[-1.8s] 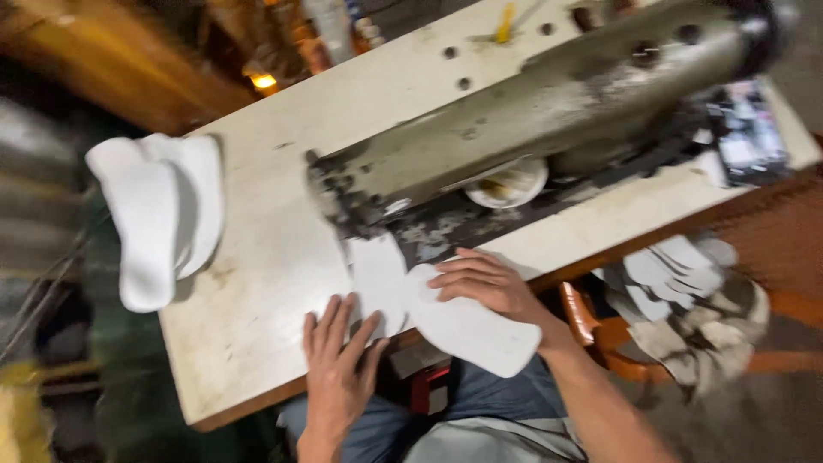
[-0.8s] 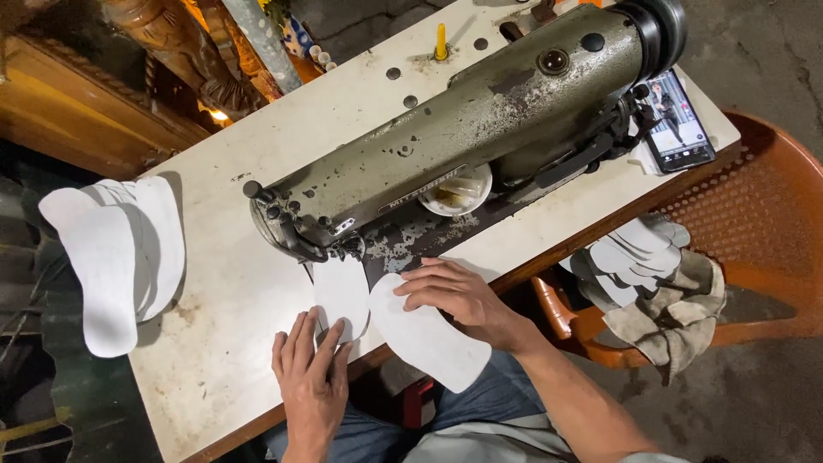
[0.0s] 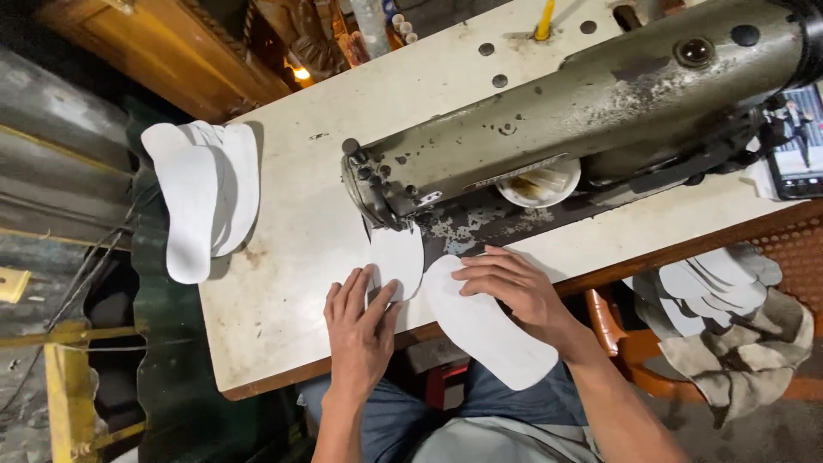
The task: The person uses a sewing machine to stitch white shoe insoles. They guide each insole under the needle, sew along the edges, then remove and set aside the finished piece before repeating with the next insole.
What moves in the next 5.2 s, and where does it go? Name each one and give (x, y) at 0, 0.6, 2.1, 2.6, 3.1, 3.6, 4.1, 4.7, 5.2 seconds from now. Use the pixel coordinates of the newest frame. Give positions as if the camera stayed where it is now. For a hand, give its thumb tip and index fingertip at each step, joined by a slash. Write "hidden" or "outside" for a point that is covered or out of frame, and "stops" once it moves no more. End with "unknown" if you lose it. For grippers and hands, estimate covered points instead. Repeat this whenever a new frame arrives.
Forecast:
white shoe insole: (395, 247) (394, 245) (392, 237) (388, 235) (357, 184) (348, 170) (348, 157) (358, 137) (359, 130)
white shoe insole: (484, 328) (480, 333) (473, 333) (467, 337) (444, 339) (429, 328) (422, 316) (409, 308) (407, 296)
left hand: (395, 305)/(395, 283) (397, 297)/(394, 276) (403, 276)/(392, 255) (401, 267)/(389, 248) (401, 261)/(385, 245) (393, 252)/(383, 237) (386, 243)/(380, 230) (382, 234)/(376, 221) (373, 231)/(366, 215)
right hand: (474, 311)/(462, 295) (464, 326)/(458, 299) (477, 291)/(460, 294) (466, 304)/(451, 300) (445, 305)/(426, 304) (434, 296)/(415, 294) (432, 288)/(414, 283) (441, 299)/(405, 273) (440, 292)/(403, 267)

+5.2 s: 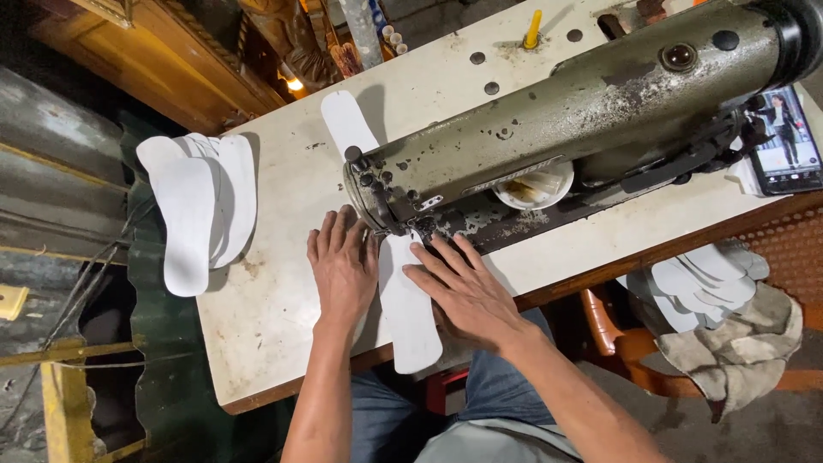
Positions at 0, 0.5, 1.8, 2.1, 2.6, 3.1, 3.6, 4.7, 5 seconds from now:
white shoe insole: (355, 139) (338, 215) (212, 211) stops
white shoe insole: (409, 301) (405, 303) (397, 288) (396, 277) (393, 276) (401, 268) (401, 265) (400, 255) (402, 254)
left hand: (373, 237)/(365, 223) (335, 289)/(317, 270) (413, 348)/(396, 302) (425, 348)/(404, 305) (462, 433)/(454, 442) (407, 343)/(390, 298) (420, 338)/(398, 290) (427, 316)/(399, 268) (433, 310)/(401, 265)
right hand: (441, 295)/(404, 272) (429, 310)/(413, 287) (423, 298)/(408, 275) (424, 295)/(408, 275) (404, 346)/(406, 281) (410, 332)/(410, 273) (418, 309)/(409, 272) (431, 294)/(417, 271) (432, 292)/(418, 267)

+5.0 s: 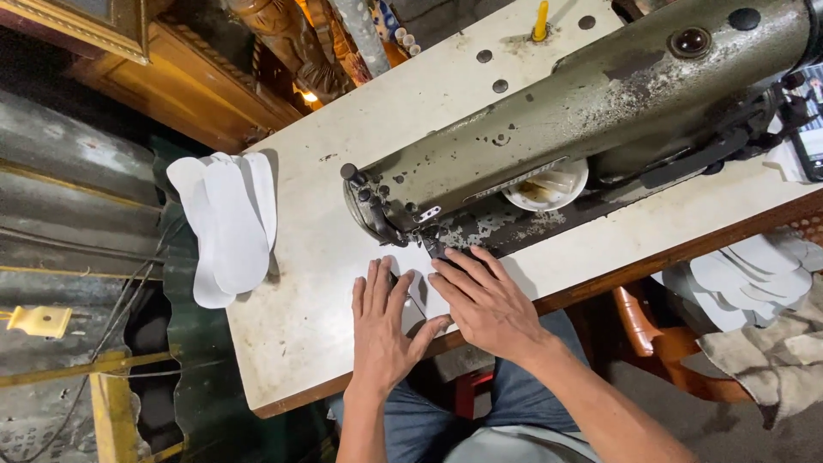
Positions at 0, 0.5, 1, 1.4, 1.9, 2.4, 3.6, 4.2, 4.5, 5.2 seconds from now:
white shoe insole: (413, 262) (415, 262) (417, 259) (413, 255) (409, 252) (407, 246) (388, 201) (373, 198) (353, 211) (348, 252)
left hand: (446, 318)/(413, 273) (443, 310)/(409, 263) (445, 305)/(402, 252) (435, 299)/(399, 248) (424, 292)/(393, 246) (417, 284)/(390, 233) (413, 261)/(386, 216) (412, 259)/(382, 217) (409, 265)/(379, 233) (407, 288)/(376, 258)
right hand: (445, 300)/(429, 275) (448, 296)/(433, 274) (446, 287)/(440, 269) (445, 289)/(440, 274) (443, 291)/(434, 274) (441, 291)/(430, 267) (443, 291)/(425, 260) stops

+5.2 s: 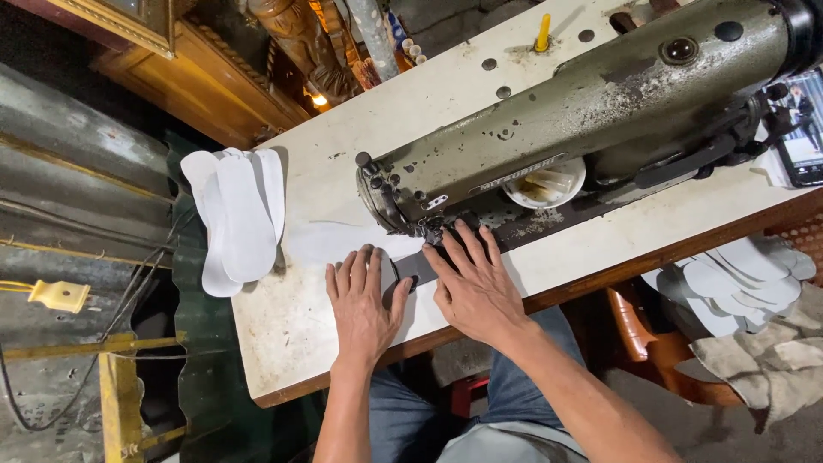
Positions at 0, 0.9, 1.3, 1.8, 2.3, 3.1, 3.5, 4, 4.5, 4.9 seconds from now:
white shoe insole: (354, 243) (382, 284) (405, 301) (415, 297) (416, 290) (417, 281) (416, 277) (415, 272) (413, 267) (412, 263)
left hand: (410, 280)/(380, 250) (387, 334)/(367, 305) (418, 376)/(397, 347) (421, 372)/(413, 351) (430, 363)/(412, 326) (435, 351)/(414, 318) (435, 344)/(412, 315) (433, 338)/(411, 310) (427, 333)/(407, 301) (424, 328)/(407, 296)

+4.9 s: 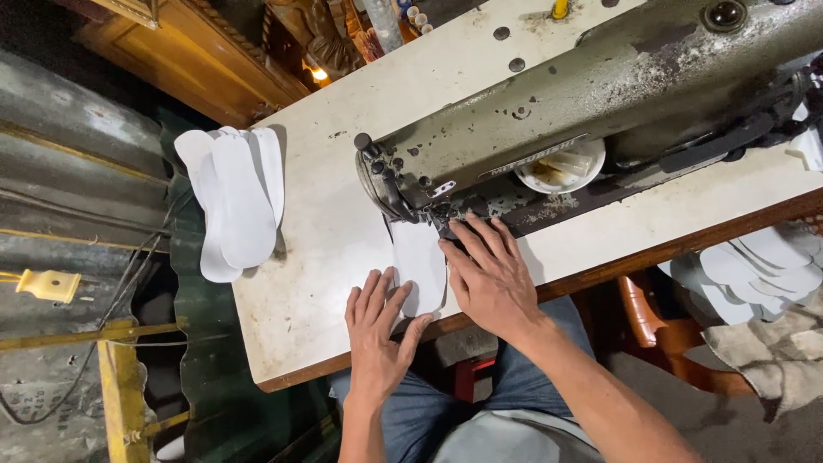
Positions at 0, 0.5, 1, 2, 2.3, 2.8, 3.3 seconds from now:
left hand: (428, 318)/(410, 285) (424, 310)/(413, 283) (425, 303)/(408, 275) (428, 291)/(409, 250) (429, 288)/(408, 245) (430, 281)/(408, 243) (427, 277)/(405, 243)

